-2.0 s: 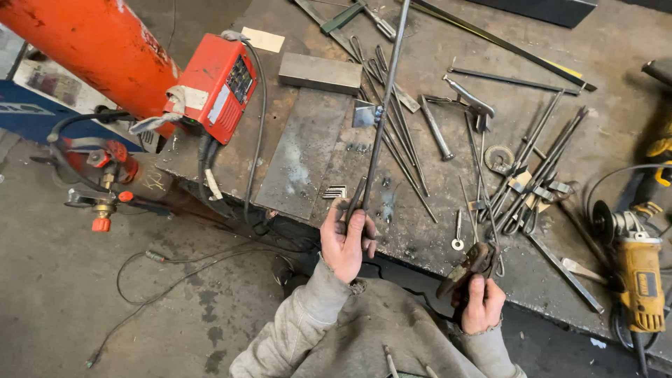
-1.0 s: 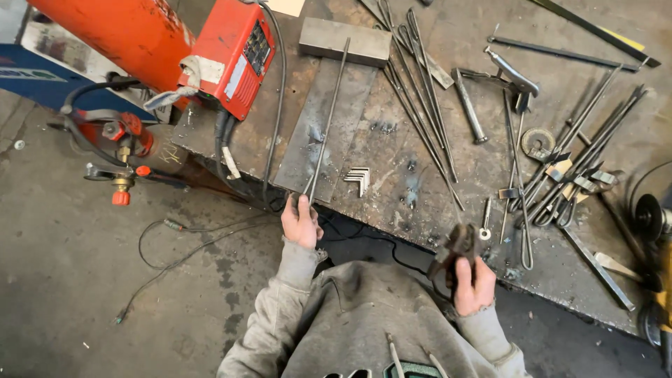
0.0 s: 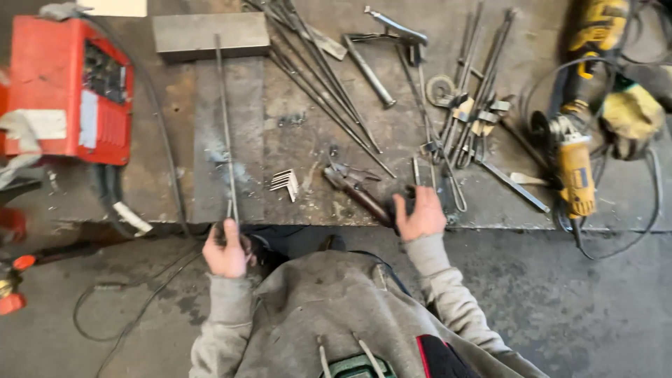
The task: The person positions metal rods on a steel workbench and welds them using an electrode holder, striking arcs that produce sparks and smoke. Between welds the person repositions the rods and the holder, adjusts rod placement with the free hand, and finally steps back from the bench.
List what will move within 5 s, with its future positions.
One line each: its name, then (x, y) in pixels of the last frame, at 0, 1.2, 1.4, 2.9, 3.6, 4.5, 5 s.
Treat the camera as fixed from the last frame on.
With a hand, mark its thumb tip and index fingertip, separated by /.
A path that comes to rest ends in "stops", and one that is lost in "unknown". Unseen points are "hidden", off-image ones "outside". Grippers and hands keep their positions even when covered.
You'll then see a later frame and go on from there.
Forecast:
looped steel rod with attached tab: (228, 142) (266, 149) (268, 152) (273, 153) (274, 152) (255, 151) (250, 112)
brown electrode holder: (359, 193) (359, 193) (359, 193) (359, 193) (359, 193) (375, 177) (388, 186)
small metal eye bolt: (417, 176) (291, 165) (285, 161) (264, 153) hidden (393, 123) (393, 123)
left hand: (228, 219)/(235, 231) (272, 229)/(282, 242) (270, 230)/(282, 245) (271, 232)/(283, 248) (273, 235)/(281, 246) (264, 227)/(272, 235) (258, 191)/(271, 199)
right hand: (397, 195)/(414, 187) (295, 164)/(291, 144) (286, 156)/(279, 138) (260, 148)/(262, 147) (286, 147)/(283, 143) (391, 199)/(405, 186) (403, 214)/(404, 200)

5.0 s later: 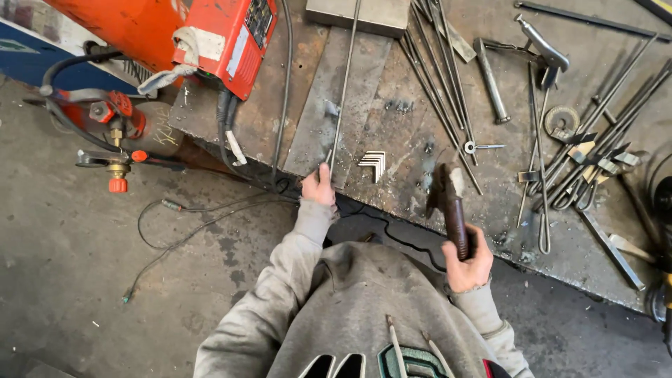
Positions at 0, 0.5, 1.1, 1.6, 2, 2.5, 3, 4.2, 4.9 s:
looped steel rod with attached tab: (344, 89) (349, 107) (348, 111) (352, 111) (352, 111) (353, 109) (353, 108) (359, 71) (354, 107)
brown electrode holder: (452, 207) (444, 213) (382, 202) (379, 204) (377, 206) (374, 203) (373, 201) (373, 197) (386, 192)
left hand: (323, 165)/(330, 176) (328, 185)/(333, 207) (330, 186)/(333, 207) (339, 188)/(339, 205) stops
right hand: (455, 240)/(460, 227) (448, 235)/(441, 214) (384, 217)/(393, 211) (379, 216)/(394, 210) (379, 216)/(393, 210) (375, 214)/(392, 208) (375, 213)/(393, 204) (376, 213)/(386, 204) (388, 206)/(399, 195)

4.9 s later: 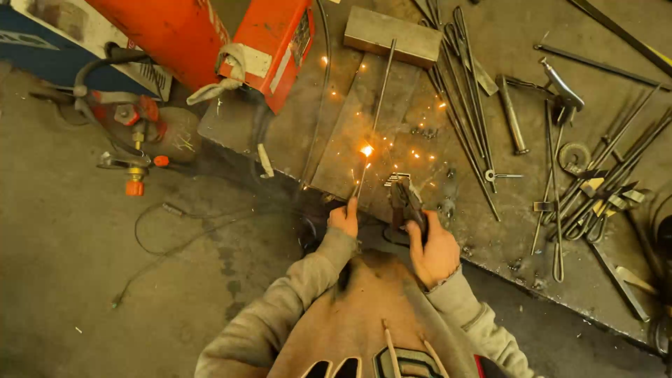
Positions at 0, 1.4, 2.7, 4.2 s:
looped steel rod with attached tab: (376, 124) (376, 124) (376, 126) (463, 136)
brown electrode holder: (408, 209) (396, 212) (443, 218) (513, 253)
left hand: (354, 199)/(351, 216) (356, 198)/(355, 218) (352, 201)/(350, 221) (400, 233)/(388, 249)
right hand: (411, 223)/(421, 213) (399, 224)/(412, 218) (439, 231)/(448, 222) (500, 270)/(518, 258)

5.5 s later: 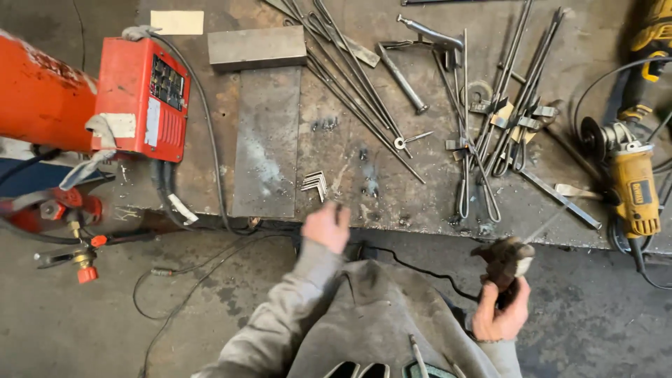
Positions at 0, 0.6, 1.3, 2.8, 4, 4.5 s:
looped steel rod: (364, 123) (364, 123) (318, 114) (229, 175) (248, 148) (266, 128)
brown electrode holder: (504, 268) (465, 298) (450, 263) (377, 173) stops
small steel angle bracket: hidden hidden hidden (341, 195) (283, 160) (278, 164)
left hand: (347, 209)/(339, 209) (347, 111)/(351, 106) (313, 121)/(307, 119) (245, 271)/(242, 250) (259, 226)/(252, 215) (280, 181)/(270, 176)
right hand: (492, 282)/(509, 269) (450, 305)/(469, 298) (440, 275)/(464, 265) (343, 202)/(349, 192) (289, 169)/(292, 156) (290, 177)/(298, 163)

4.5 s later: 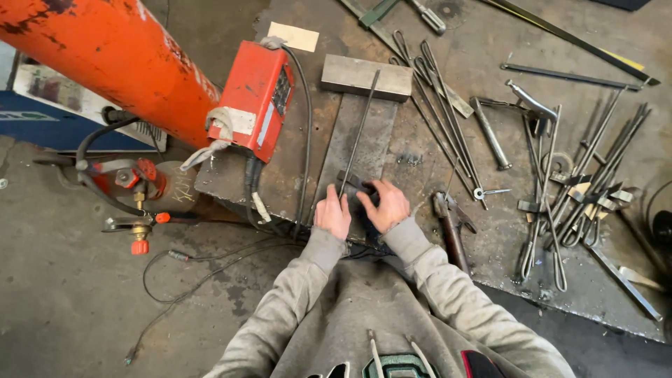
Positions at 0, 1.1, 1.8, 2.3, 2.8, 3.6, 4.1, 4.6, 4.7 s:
left hand: (346, 194)/(337, 187) (342, 209)/(333, 199) (348, 208)/(340, 209) (348, 208)/(338, 213) (345, 208)/(338, 212) stops
right hand: (360, 195)/(370, 184) (358, 188)/(363, 173) (356, 186)/(361, 171) (355, 187)/(360, 172) (355, 187)/(361, 173) (357, 187)/(362, 171) (356, 188)/(361, 172) (369, 196)/(379, 180) (409, 219)/(425, 213)

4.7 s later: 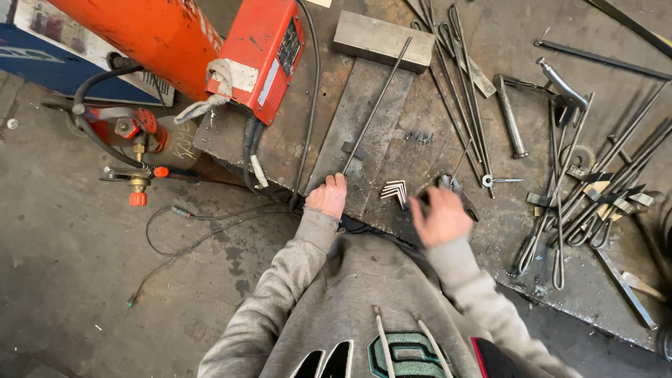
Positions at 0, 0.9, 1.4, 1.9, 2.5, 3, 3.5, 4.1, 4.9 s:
brown electrode holder: (449, 187) (466, 231) (397, 225) (386, 223) (387, 221) (385, 220) (387, 222) (383, 221) (392, 219)
right hand: (408, 199)/(426, 194) (462, 247)/(472, 231) (400, 221)/(386, 216) (387, 216)/(366, 217) (388, 215)/(368, 219) (389, 213)/(371, 215) (390, 214)/(369, 215) (391, 213)/(377, 213) (400, 210)/(377, 217)

